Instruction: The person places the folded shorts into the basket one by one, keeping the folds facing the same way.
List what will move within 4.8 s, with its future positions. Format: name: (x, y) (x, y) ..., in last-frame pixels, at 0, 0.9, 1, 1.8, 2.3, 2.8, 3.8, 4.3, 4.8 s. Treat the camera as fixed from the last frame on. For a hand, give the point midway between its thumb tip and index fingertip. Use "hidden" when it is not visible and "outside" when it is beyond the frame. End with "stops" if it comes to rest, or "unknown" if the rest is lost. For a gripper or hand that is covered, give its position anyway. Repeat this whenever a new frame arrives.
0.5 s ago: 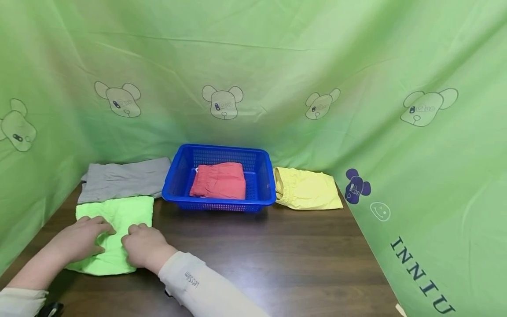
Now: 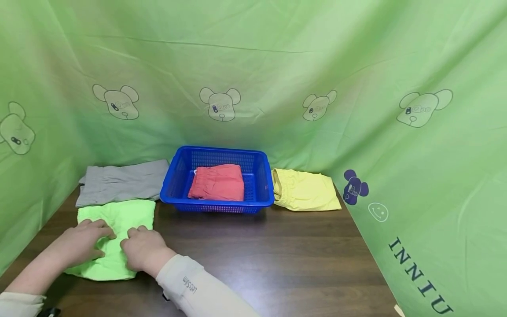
folded neon green shorts: (113, 239) (120, 242) (121, 242) (126, 244) (130, 245) (135, 247) (160, 250) (170, 250) (180, 251)
left hand: (110, 250) (117, 252) (117, 253) (120, 248) (125, 246) (131, 247) (164, 247) (176, 249) (184, 249)
right hand: (129, 260) (133, 264) (133, 265) (138, 268) (141, 270) (149, 274) (177, 275) (190, 275) (201, 276)

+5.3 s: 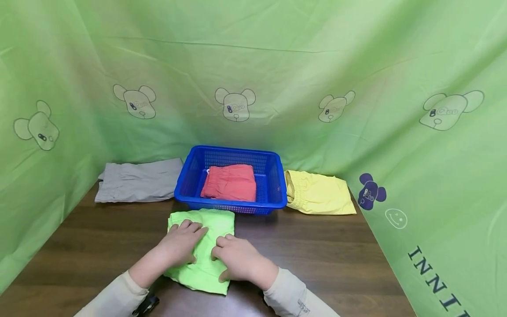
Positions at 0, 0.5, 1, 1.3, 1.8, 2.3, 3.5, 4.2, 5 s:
folded neon green shorts: (200, 250) (210, 250) (222, 250) stops
left hand: (205, 247) (216, 247) (228, 248) (228, 247) (219, 233) (200, 226) (202, 240) (201, 235) (198, 231)
right hand: (221, 274) (234, 273) (247, 273) (247, 269) (245, 259) (250, 243) (257, 246) stops

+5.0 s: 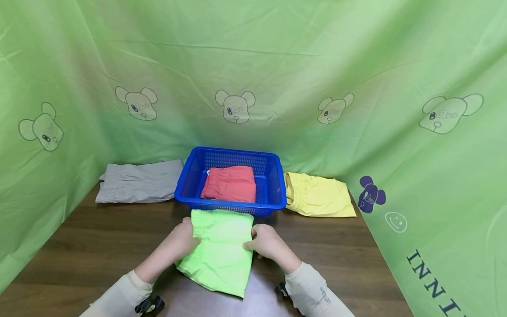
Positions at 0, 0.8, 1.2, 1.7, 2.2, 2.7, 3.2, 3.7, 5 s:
left hand: (197, 232) (199, 236) (200, 239) (196, 234) (195, 235) (200, 240) (203, 244) (207, 247) (209, 239)
right hand: (252, 248) (249, 244) (249, 244) (248, 244) (246, 242) (246, 243) (240, 237) (246, 228) (253, 226)

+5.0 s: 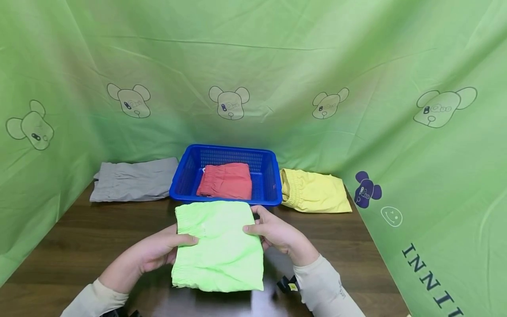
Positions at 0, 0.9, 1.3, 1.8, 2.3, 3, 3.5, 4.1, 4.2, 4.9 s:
folded neon green shorts: (218, 246) (220, 234) (220, 233) (223, 231) (224, 229) (221, 219) (222, 204) (221, 191) (220, 189) (222, 176)
left hand: (205, 236) (209, 221) (210, 219) (213, 221) (213, 221) (207, 206) (206, 193) (206, 180) (206, 178) (208, 164)
right hand: (248, 222) (253, 215) (251, 220) (253, 214) (254, 210) (254, 201) (254, 188) (252, 176) (252, 175) (252, 162)

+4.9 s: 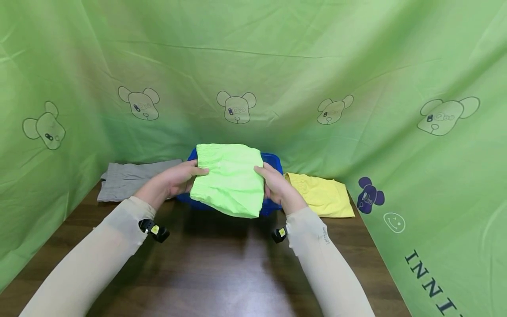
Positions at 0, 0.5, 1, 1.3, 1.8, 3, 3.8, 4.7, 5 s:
folded neon green shorts: (228, 179) (230, 171) (232, 168) (232, 170) (233, 173) (232, 177) stops
left hand: (214, 166) (216, 158) (220, 158) (221, 160) (223, 164) (216, 169) (215, 171) (216, 176) (215, 177)
right hand: (257, 165) (259, 158) (259, 158) (260, 160) (261, 164) (260, 169) (260, 174) (260, 181) (259, 183)

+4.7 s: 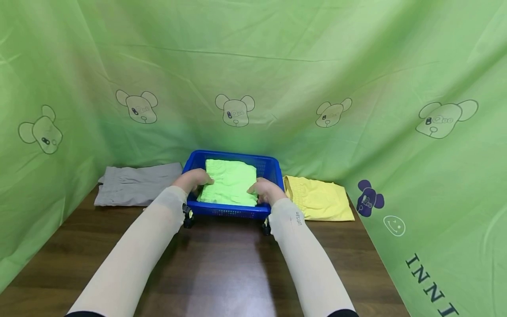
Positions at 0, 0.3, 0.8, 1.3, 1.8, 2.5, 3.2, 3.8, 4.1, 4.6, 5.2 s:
left hand: (215, 179) (214, 180) (214, 184) (210, 182) (209, 181) (207, 179) (213, 182) (220, 193) (224, 200) (227, 207) (244, 221)
right hand: (259, 184) (258, 186) (258, 187) (258, 192) (258, 194) (258, 194) (252, 189) (251, 193) (251, 195) (252, 198) (258, 207)

